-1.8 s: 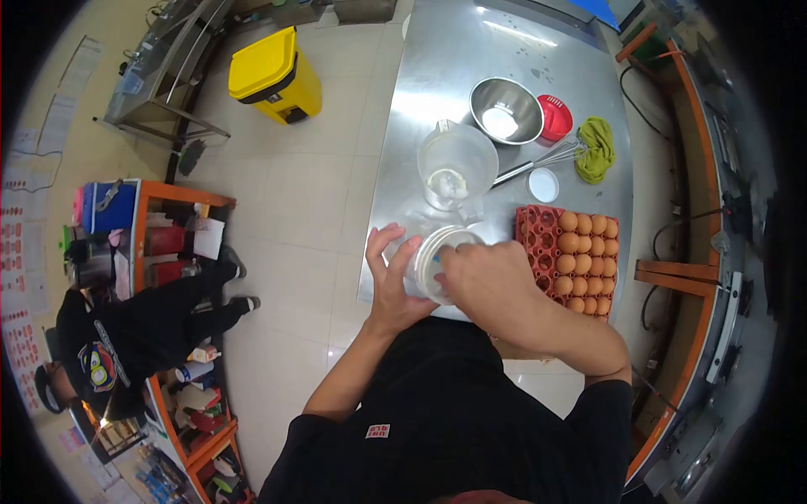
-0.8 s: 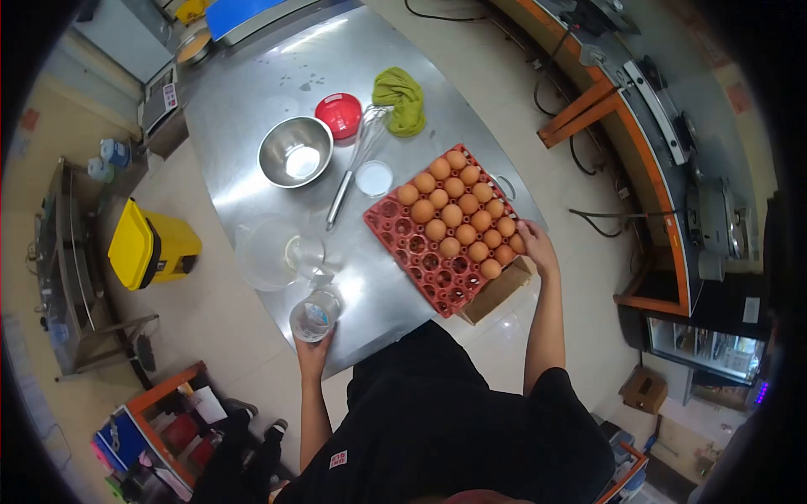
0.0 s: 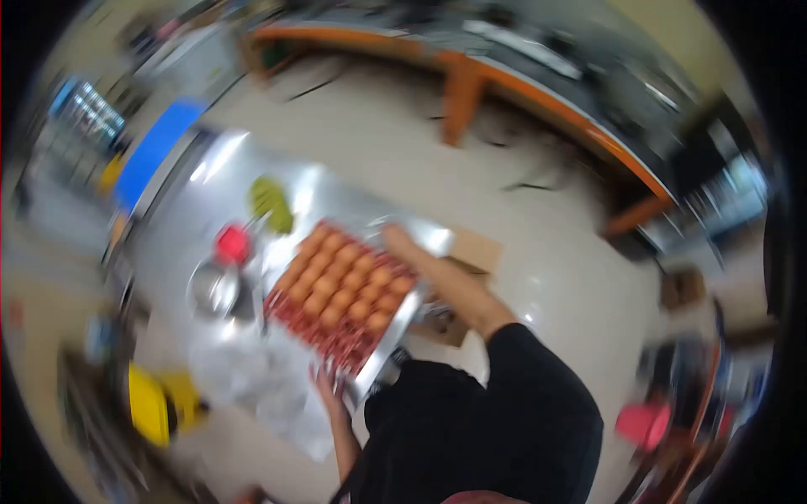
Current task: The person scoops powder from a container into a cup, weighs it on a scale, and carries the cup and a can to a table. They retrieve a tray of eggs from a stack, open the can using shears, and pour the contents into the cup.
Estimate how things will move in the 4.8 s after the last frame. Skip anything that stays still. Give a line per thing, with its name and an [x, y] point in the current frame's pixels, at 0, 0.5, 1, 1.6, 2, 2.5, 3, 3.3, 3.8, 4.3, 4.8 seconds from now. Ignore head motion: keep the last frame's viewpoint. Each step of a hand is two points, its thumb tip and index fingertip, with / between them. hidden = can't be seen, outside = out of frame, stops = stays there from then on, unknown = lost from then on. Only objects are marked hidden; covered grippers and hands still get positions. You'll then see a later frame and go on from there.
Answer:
metal kitchen shears: [376, 231] hidden hidden hidden hidden outside outside outside outside stops
left hand: [330, 373]/[313, 360] [323, 338]/[303, 334] [335, 340]/[310, 341] [328, 330]/[314, 327] [356, 391]/[354, 380] outside outside outside outside outside outside
right hand: [378, 245]/[375, 243] [390, 246]/[386, 227] [399, 238]/[400, 231] [289, 325]/[279, 307] [241, 421]/[218, 409] outside outside outside outside outside outside

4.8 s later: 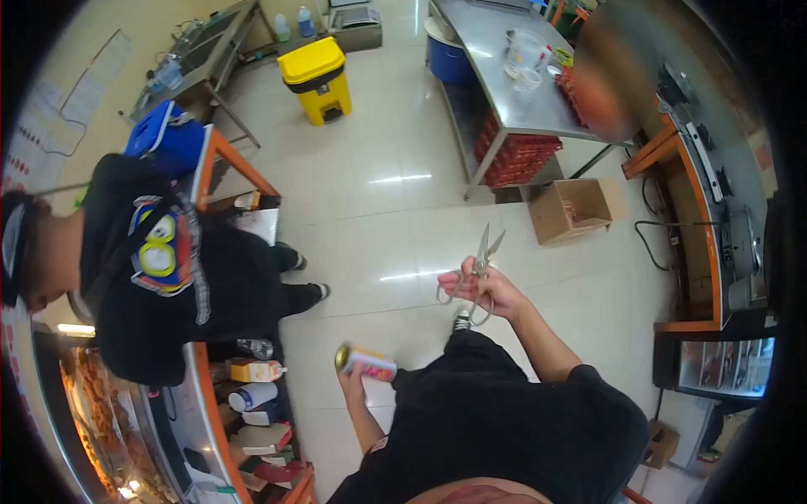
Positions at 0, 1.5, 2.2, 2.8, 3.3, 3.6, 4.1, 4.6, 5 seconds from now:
metal kitchen shears: [477, 271] [603, 66] [603, 71] [600, 78] [591, 85] [590, 88] [588, 91] [583, 100] [580, 102]
tin can with colourful label: [366, 363] [576, 77] [579, 77] [575, 72] [570, 73] [572, 73] [573, 73] [570, 82] [560, 87]
round gold can lid: [343, 358] [582, 66] [584, 70] [577, 68] [570, 73] [570, 74] [570, 77] [566, 88] [556, 95]
left hand: [358, 362]/[350, 353] [583, 91]/[571, 76] [583, 93]/[573, 76] [580, 88]/[566, 71] [573, 91]/[561, 72] [575, 92]/[562, 73] [574, 93]/[564, 74] [571, 102]/[560, 83] [564, 106]/[551, 90]
right hand: [473, 293]/[467, 274] [602, 74]/[599, 70] [602, 79]/[601, 75] [603, 93]/[597, 82] [594, 103]/[587, 91] [592, 106]/[586, 95] [590, 109]/[584, 98] [587, 117]/[581, 107] [582, 120]/[578, 111]

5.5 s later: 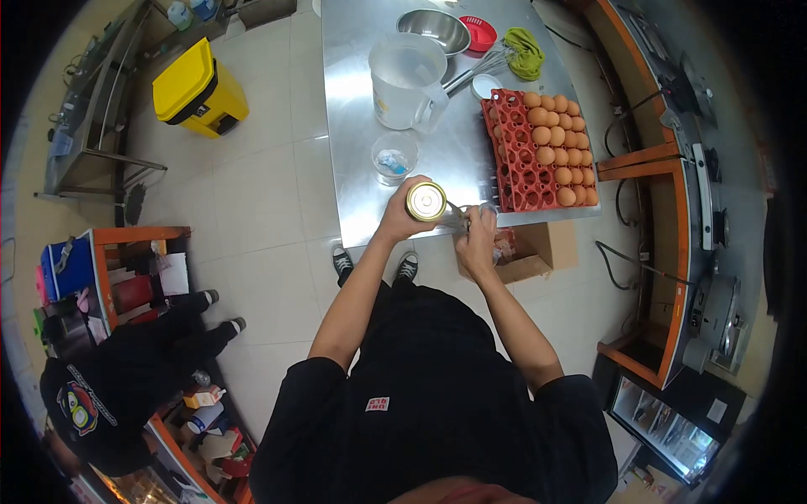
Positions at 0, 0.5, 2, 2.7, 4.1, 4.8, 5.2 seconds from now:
small clear jar: [395, 157] [395, 157] [380, 146] [373, 142] [398, 7] [366, 70] [378, 167]
blue measuring spoon: [393, 164] [393, 164] [382, 149] [380, 135] [518, 140] [498, 152] [478, 140]
metal kitchen shears: [464, 218] [464, 197] hidden [471, 200] stops
round gold can lid: [426, 200] [444, 172] [475, 160] stops
left hand: [439, 223]/[429, 182] [452, 223]/[439, 182] [397, 170]/[367, 122] [392, 163]/[357, 116] [384, 52]/[411, 37] [345, 112]/[361, 31] [389, 191]/[367, 144]
right hand: [468, 236]/[467, 216] [458, 219]/[463, 201] [393, 150]/[402, 144] [397, 147]/[407, 142] [542, 168]/[540, 166] [517, 174]/[515, 173] [500, 152]/[503, 152]

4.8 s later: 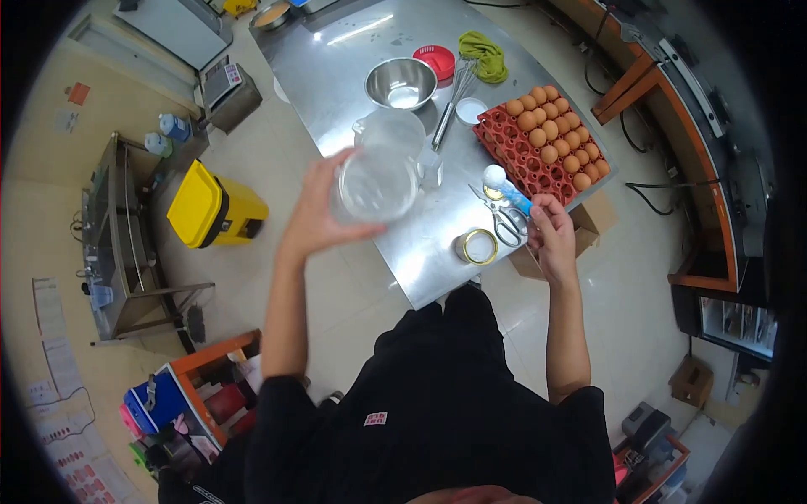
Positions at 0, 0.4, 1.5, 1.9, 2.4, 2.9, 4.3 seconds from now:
small clear jar: [377, 185] [416, 238] [410, 232] [434, 243] [448, 251] stops
blue measuring spoon: [509, 190] [487, 178] [454, 186] stops
tin can with colourful label: [475, 247] [475, 247] [474, 247] [473, 223] [464, 237] [446, 247] [451, 253]
left hand: [378, 228]/[354, 151] [434, 254]/[398, 222] [435, 249]/[384, 237] [450, 257]/[421, 224] [465, 263]/[438, 229] [464, 258]/[429, 228] [471, 259]/[434, 232]
right hand: [532, 207]/[530, 205] [511, 184]/[513, 182] [466, 264]/[465, 231] [494, 242]/[477, 202] [484, 242]/[456, 214] [461, 255]/[439, 231] [476, 261]/[447, 244]

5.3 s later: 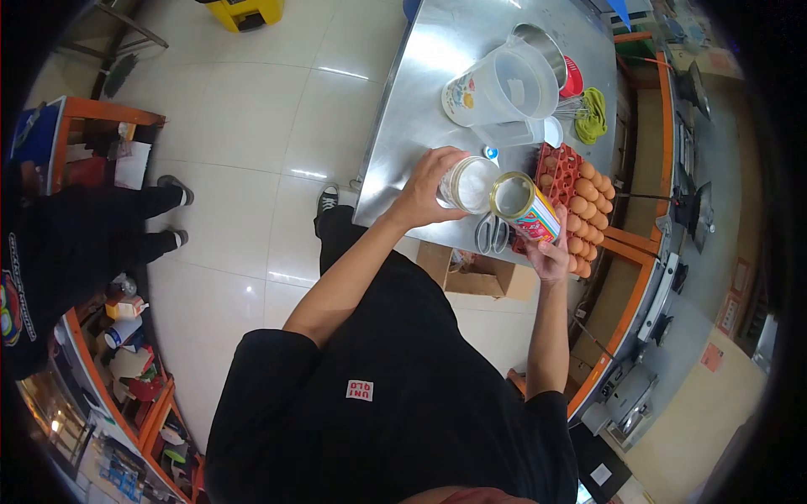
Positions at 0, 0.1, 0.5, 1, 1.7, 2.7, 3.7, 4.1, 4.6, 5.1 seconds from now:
small clear jar: [468, 184] [467, 184] [454, 174] stops
tin can with colourful label: [525, 208] [526, 206] [584, 153] [529, 65] [559, 65] [536, 75] [535, 101] [531, 108] [540, 100] [543, 103]
clear plastic pitcher: [503, 92] [503, 92] [503, 92] [508, 91] [516, 92] [503, 99] [531, 105] stops
left hand: [466, 209]/[468, 155] [464, 209]/[463, 154] [444, 213]/[437, 136] [502, 106]/[525, 47] [511, 109]/[526, 54] [523, 62]/[520, 53] [519, 130]/[535, 56] [514, 135]/[532, 61] stops
right hand: [540, 247]/[555, 210] [540, 245]/[554, 208] [596, 199]/[614, 166] [527, 87]/[523, 53] [564, 94]/[556, 60] [528, 89]/[532, 59] [528, 108]/[526, 75] [528, 117]/[522, 83] [531, 111]/[531, 77] [555, 119]/[557, 81]

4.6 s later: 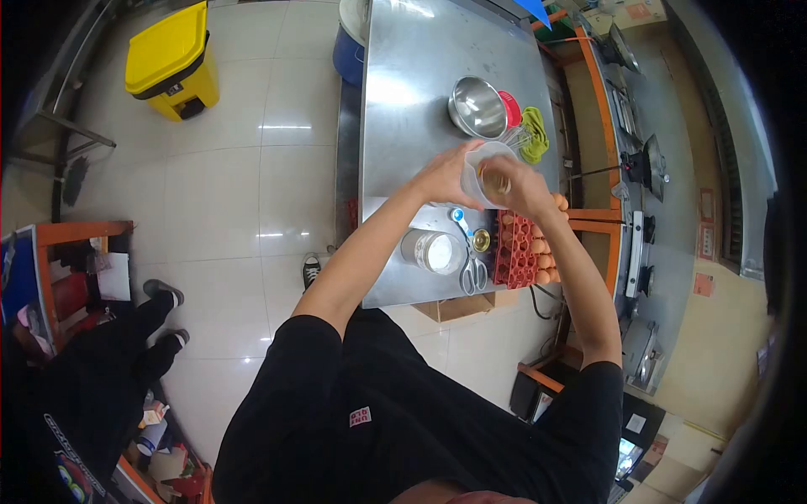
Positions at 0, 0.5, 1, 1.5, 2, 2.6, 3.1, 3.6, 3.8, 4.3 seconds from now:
tin can with colourful label: [496, 181] [499, 184] [533, 189] [504, 205] [498, 193] [567, 217] [550, 228] [499, 284] [502, 302] [480, 324]
clear plastic pitcher: [483, 176] [482, 178] [474, 174] [476, 192] [478, 185] [495, 189] [495, 198] stops
left hand: [478, 213]/[482, 144] [476, 213]/[480, 143] [487, 214]/[487, 146] [479, 226]/[491, 164] [479, 222]/[482, 158] [485, 219]/[494, 172] [488, 224]/[500, 183] [510, 332]/[537, 255] [501, 326]/[519, 276] [487, 344]/[487, 300]
right hand: [490, 192]/[486, 162] [510, 196]/[508, 162] [547, 225]/[566, 198] [520, 230]/[506, 195] [509, 209]/[507, 174] [558, 254]/[590, 242] [547, 262]/[573, 249] [495, 309]/[511, 283] [491, 274]/[493, 257] [480, 246]/[486, 232]

